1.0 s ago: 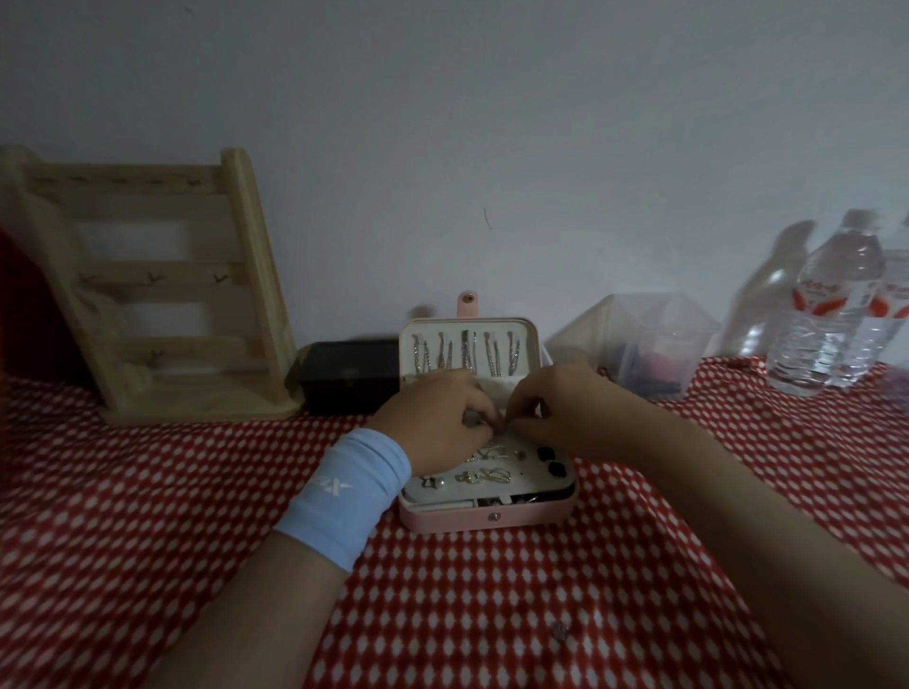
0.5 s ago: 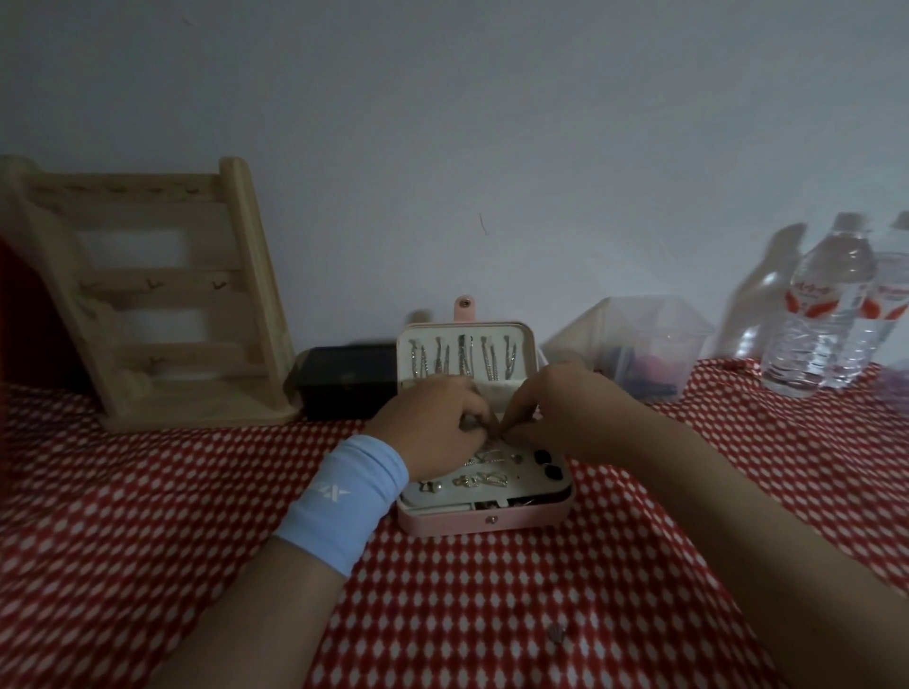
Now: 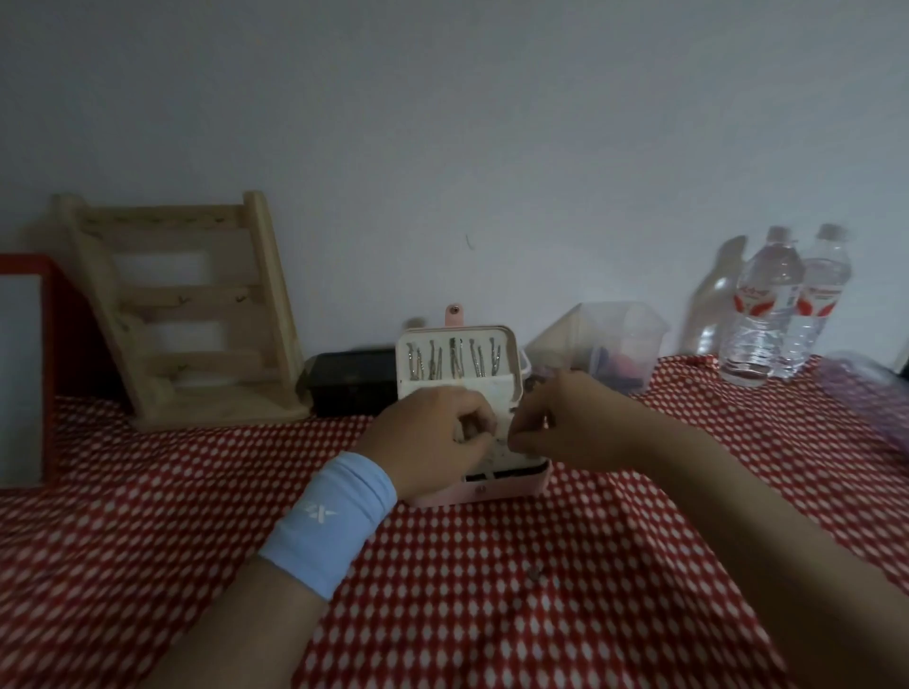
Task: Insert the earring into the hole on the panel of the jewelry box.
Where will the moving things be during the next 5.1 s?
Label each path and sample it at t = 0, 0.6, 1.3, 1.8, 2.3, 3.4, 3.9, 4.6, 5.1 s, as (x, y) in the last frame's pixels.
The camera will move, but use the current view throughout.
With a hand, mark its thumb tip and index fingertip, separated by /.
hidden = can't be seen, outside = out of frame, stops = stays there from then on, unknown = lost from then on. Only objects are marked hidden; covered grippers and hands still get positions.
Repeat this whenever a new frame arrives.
small silver earring: (534, 574) (518, 477) (501, 377) (507, 388) (495, 394) (499, 441) (497, 438) (497, 441) (497, 449)
left hand: (492, 434)/(495, 436) (525, 555)/(520, 552) (496, 380)/(500, 388) (500, 386)/(505, 388) (494, 397)/(497, 397) (491, 435)/(500, 431) (488, 437)/(499, 436) (479, 433)/(497, 442) (480, 441)/(502, 449)
right hand: (511, 442)/(504, 440) (523, 546)/(513, 541) (508, 373)/(510, 392) (516, 378)/(509, 397) (508, 392)/(502, 404) (514, 451)/(498, 438) stops

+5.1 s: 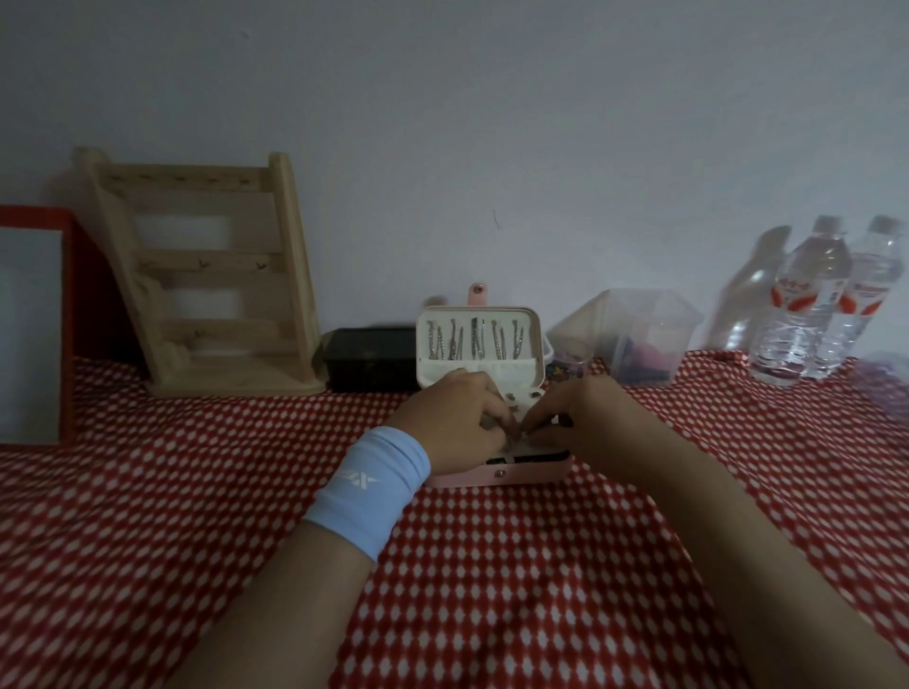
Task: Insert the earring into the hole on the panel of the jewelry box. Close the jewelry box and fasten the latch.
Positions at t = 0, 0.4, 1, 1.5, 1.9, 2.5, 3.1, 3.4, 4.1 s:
pink jewelry box: (487, 412) (487, 412) (486, 409) (490, 405) (495, 430) (496, 433) (486, 435) (486, 433) (473, 417)
left hand: (502, 423)/(524, 434) (504, 421)/(518, 416) (426, 344)/(423, 318) (436, 330)/(439, 311) (439, 439)/(454, 397) (473, 464)/(478, 412) (486, 461)/(481, 432) (490, 471)/(481, 432) (452, 423)/(410, 376)
right hand: (532, 436)/(514, 426) (524, 425)/(511, 423) (540, 352)/(549, 313) (544, 325)/(538, 330) (568, 427)/(547, 391) (538, 467)/(526, 408) (483, 483)/(477, 425) (481, 482)/(478, 412) (521, 416)/(515, 408)

